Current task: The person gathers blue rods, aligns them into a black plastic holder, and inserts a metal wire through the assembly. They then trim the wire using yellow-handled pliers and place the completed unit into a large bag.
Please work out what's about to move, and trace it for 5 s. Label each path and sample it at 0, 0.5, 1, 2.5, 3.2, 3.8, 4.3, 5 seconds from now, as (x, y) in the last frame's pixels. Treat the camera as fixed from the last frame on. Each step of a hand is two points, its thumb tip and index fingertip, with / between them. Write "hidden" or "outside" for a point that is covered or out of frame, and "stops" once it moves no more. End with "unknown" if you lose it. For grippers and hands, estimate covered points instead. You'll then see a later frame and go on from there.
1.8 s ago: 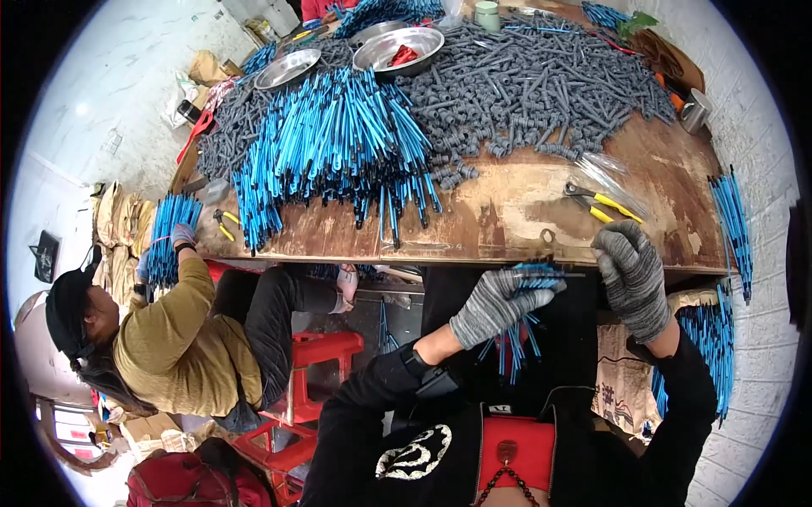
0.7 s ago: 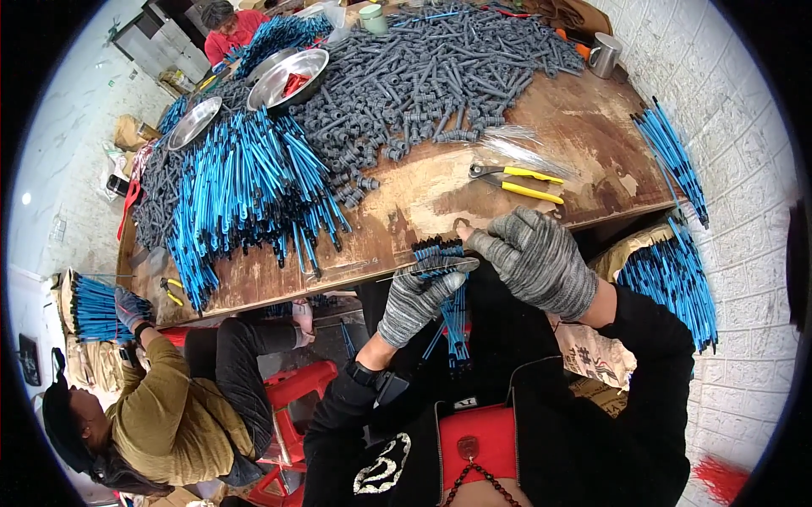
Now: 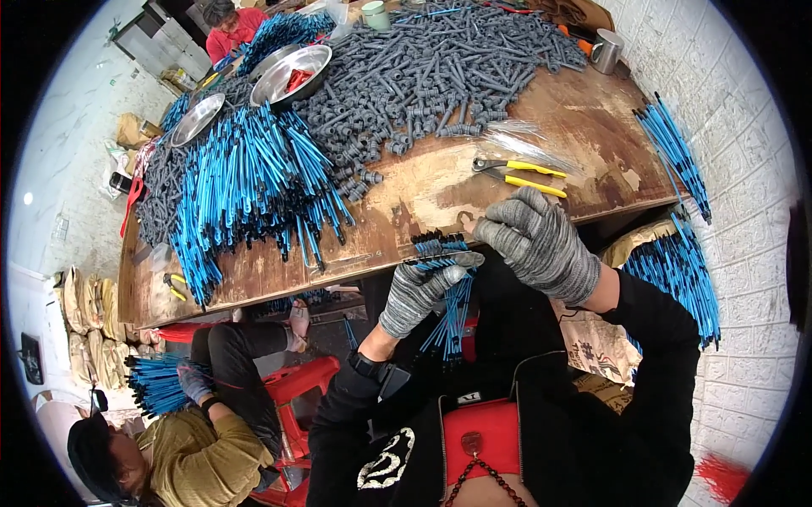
bundle of blue rods with black tips: (448, 279) (452, 279) (457, 277) (469, 270) (464, 274) (464, 271) (460, 272) (468, 270)
thin metal wire: (467, 242) (462, 243) (467, 239) hidden (473, 235) (472, 236) (437, 244) (464, 239)
left hand: (461, 272)/(471, 254) (465, 274)/(474, 257) (471, 272)/(477, 254) (488, 268)/(496, 244) (484, 269)/(491, 249) (483, 267)/(491, 248) (477, 265)/(485, 244) (487, 263)/(493, 242)
right hand: (495, 242)/(474, 227) (497, 248)/(474, 233) (498, 254)/(478, 230) (513, 241)/(497, 218) (507, 239)/(489, 217) (502, 231)/(489, 212) (495, 251)/(474, 219) (506, 231)/(483, 210)

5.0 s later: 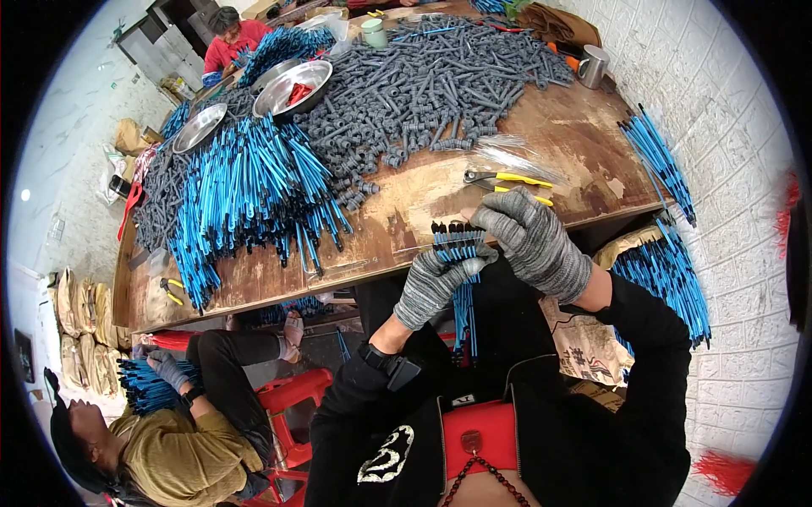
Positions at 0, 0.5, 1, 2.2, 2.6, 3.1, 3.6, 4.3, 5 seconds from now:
bundle of blue rods with black tips: (461, 274) (463, 273) (466, 275) (437, 331) (432, 266) (424, 258) (444, 285) stops
thin metal wire: (457, 242) (479, 238) (466, 243) (429, 316) (425, 260) (411, 222) (422, 248) (436, 280) (450, 268)
left hand: (478, 267)/(484, 248) (480, 265)/(487, 248) (484, 269)/(492, 254) (462, 334)/(465, 320) (456, 274)/(457, 255) (404, 282)/(394, 258) (445, 271)/(448, 236) (442, 279)/(450, 248) (449, 278)/(454, 245)
right hand: (496, 236)/(474, 215) (532, 231)/(513, 210) (528, 245)/(513, 218) (476, 262)/(432, 280) (474, 261)/(464, 244) (414, 253)/(401, 238) (435, 288)/(420, 276) (552, 153)/(556, 148) (497, 209)/(488, 194)

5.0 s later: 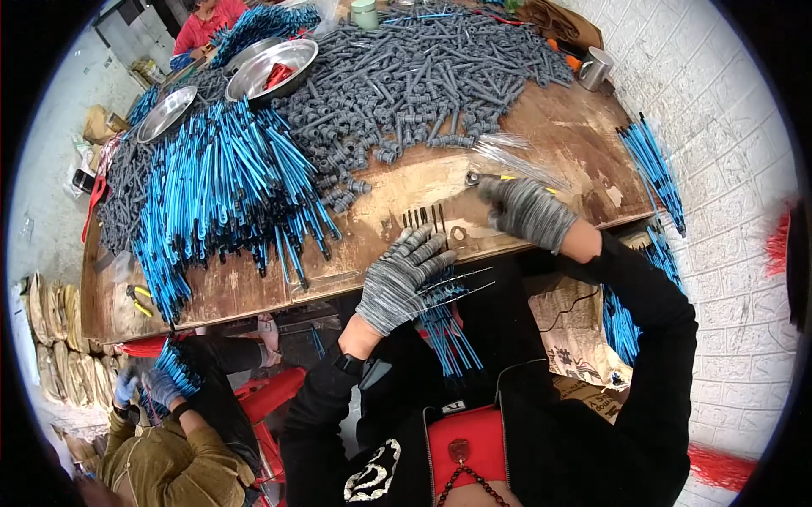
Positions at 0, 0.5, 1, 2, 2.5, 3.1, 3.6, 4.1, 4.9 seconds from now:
bundle of blue rods with black tips: (439, 294) (440, 297) (442, 300) (439, 302) (439, 299) (441, 295) (436, 297) (439, 293) (462, 339)
thin metal wire: (450, 279) (454, 290) (457, 295) (459, 296) (458, 293) (458, 283) (459, 279) (460, 275) hidden
thin metal wire: (464, 193) (439, 216) (421, 212) (434, 214) (429, 213) (420, 213) (425, 213) (423, 211) (428, 273)
left hand: (448, 289)/(454, 254) (445, 288)/(448, 256) (445, 292)/(449, 255) (435, 287)/(450, 252) (436, 284)/(449, 251) (446, 284)/(458, 244) (450, 289)/(457, 243) (446, 289)/(452, 246) (475, 357)/(476, 329)
right hand: (498, 215)/(490, 198) (464, 222)/(450, 206) (437, 216)/(423, 199) (463, 223)/(443, 208) (458, 218)/(440, 206) (445, 217)/(430, 208) (450, 205)/(443, 199) (470, 286)/(439, 242) (451, 349)/(432, 323)

